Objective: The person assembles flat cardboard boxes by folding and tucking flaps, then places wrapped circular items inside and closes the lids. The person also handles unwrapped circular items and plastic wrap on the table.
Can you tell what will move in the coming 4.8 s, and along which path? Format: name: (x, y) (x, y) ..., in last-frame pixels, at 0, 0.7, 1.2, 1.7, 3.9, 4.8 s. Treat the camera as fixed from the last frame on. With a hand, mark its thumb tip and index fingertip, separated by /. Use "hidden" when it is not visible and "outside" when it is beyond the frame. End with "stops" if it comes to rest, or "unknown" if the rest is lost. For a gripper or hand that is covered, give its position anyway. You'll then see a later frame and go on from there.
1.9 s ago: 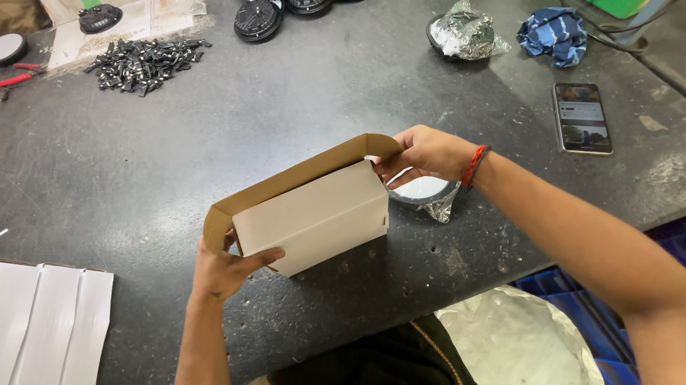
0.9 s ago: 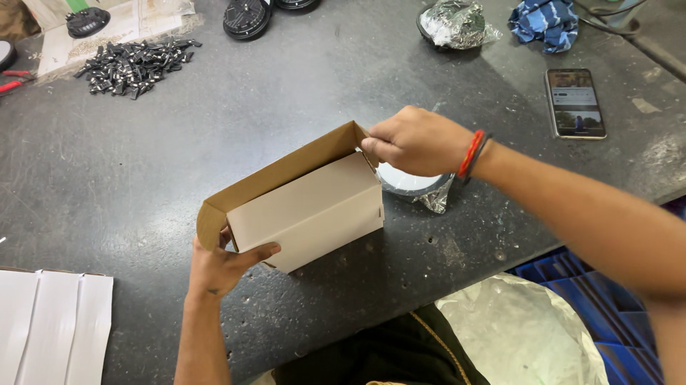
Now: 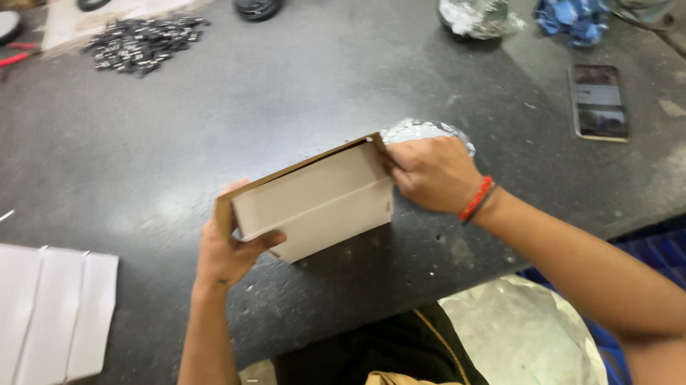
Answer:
white cardboard mailer box: (311, 199) (327, 190) (322, 195) (327, 198) hidden hidden
left hand: (280, 227)/(249, 185) (231, 203)/(227, 224) (285, 221)/(234, 164) (294, 236)/(273, 222) outside outside
right hand: (390, 160)/(397, 159) (401, 144)/(415, 149) (376, 162)/(371, 113) (382, 196)/(390, 172) (428, 187)/(422, 198) (430, 192)/(427, 198)

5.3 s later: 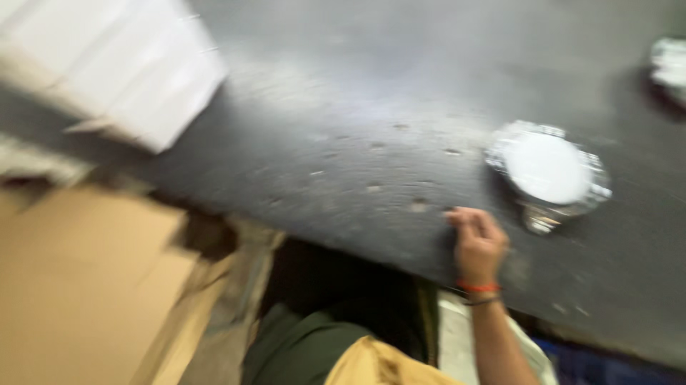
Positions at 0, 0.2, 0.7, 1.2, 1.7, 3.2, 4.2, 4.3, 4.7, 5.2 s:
foldable white and brown cardboard box: (173, 246) (215, 224) (313, 171) (346, 179) (357, 185) (370, 166) (359, 185) (362, 185) (367, 184) (369, 181)
right hand: (465, 212)/(457, 216) (435, 218)/(430, 221) (449, 224)/(462, 209) (459, 227)/(481, 216) (473, 247)/(462, 232) (352, 252)/(353, 230) (275, 108)/(297, 119) (273, 105)/(297, 113) (274, 110)/(291, 116) (290, 107)/(304, 109)

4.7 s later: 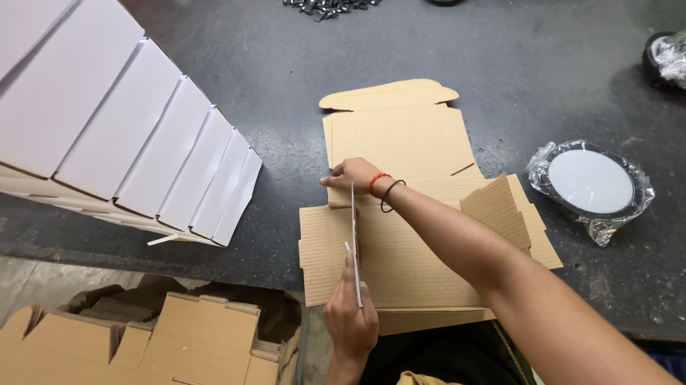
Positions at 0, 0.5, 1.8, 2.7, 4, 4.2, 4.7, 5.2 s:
foldable white and brown cardboard box: (413, 230) (413, 227) (413, 191) (404, 201) (397, 191) (391, 196) (397, 195) (403, 192)
plastic-wrapped round light: (591, 183) (591, 183) (591, 183) (591, 183) (591, 183) (591, 183) (591, 183) (597, 153)
left hand: (359, 283)/(349, 252) (359, 281)/(348, 252) (357, 221)/(349, 214) (476, 307)/(448, 295) (491, 270)/(464, 248) (494, 263)/(451, 219) (487, 273)/(471, 254) (338, 233)/(336, 226)
right hand: (317, 184)/(330, 184) (329, 177)/(339, 174) (438, 212)/(439, 212) (479, 198)/(485, 196) (453, 161)/(447, 164) (427, 193)/(444, 171) (457, 201)/(467, 190) (595, 172)/(611, 154)

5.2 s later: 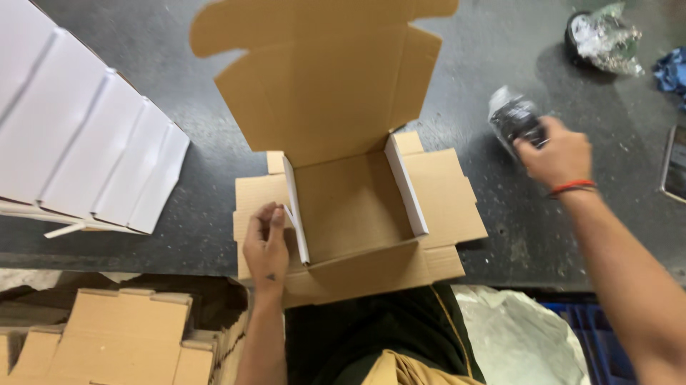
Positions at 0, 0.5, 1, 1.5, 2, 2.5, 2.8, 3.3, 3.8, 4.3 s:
foldable white and brown cardboard box: (343, 166) (349, 160) (349, 151) (356, 158) (358, 211) (360, 211) (364, 203) (368, 139) (366, 129) (357, 132)
plastic-wrapped round light: (519, 124) (351, 199) (351, 199) (351, 199) hidden hidden hidden hidden hidden hidden
left hand: (276, 210)/(275, 203) (303, 175)/(291, 151) (279, 147)/(270, 144) (271, 111)/(287, 91) (353, 207)/(331, 164) (324, 285)/(292, 251) (304, 250)/(288, 234) (282, 128)/(267, 164) (271, 124)/(267, 151) (324, 157)/(299, 102)
right hand: (519, 143)/(533, 125) (392, 154)/(394, 140) (411, 127)/(417, 111) (417, 103)/(394, 90) (362, 222)/(355, 172) (431, 275)/(440, 229) (445, 242)/(447, 229) (458, 108)/(474, 127) (440, 102)/(466, 130) (412, 117)/(427, 79)

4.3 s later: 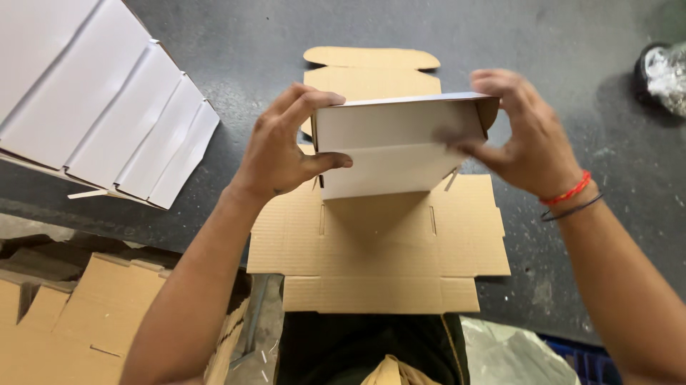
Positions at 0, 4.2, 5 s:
foldable white and brown cardboard box: (377, 214) (377, 214) (391, 203)
right hand: (457, 137)/(481, 98) (524, 186)/(520, 186) (512, 253)/(536, 239)

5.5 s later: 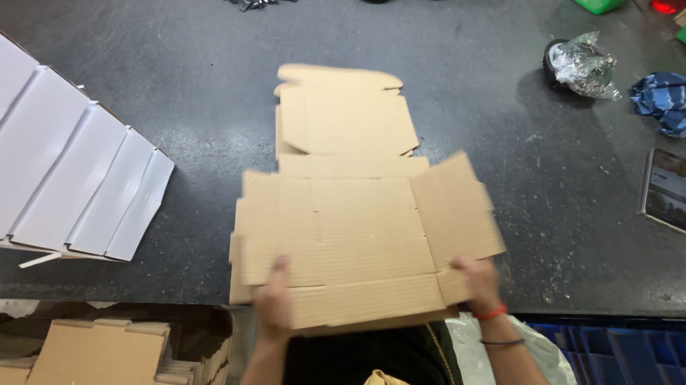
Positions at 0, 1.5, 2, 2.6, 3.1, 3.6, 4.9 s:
foldable white and brown cardboard box: (359, 209) (372, 219) (382, 194) (374, 191) (366, 185) (364, 181) (349, 178)
left hand: (286, 258)/(292, 247) (305, 280)/(294, 253) (305, 257)/(299, 229) (325, 236)/(311, 207) (302, 191)/(296, 187) (346, 237)/(321, 203) (423, 257)/(397, 235)
right hand: (452, 256)/(444, 241) (282, 171)/(297, 179) (317, 210)/(324, 200) (360, 215)/(356, 209) (399, 203)/(406, 206) (426, 183)/(445, 167) (420, 141)/(397, 153)

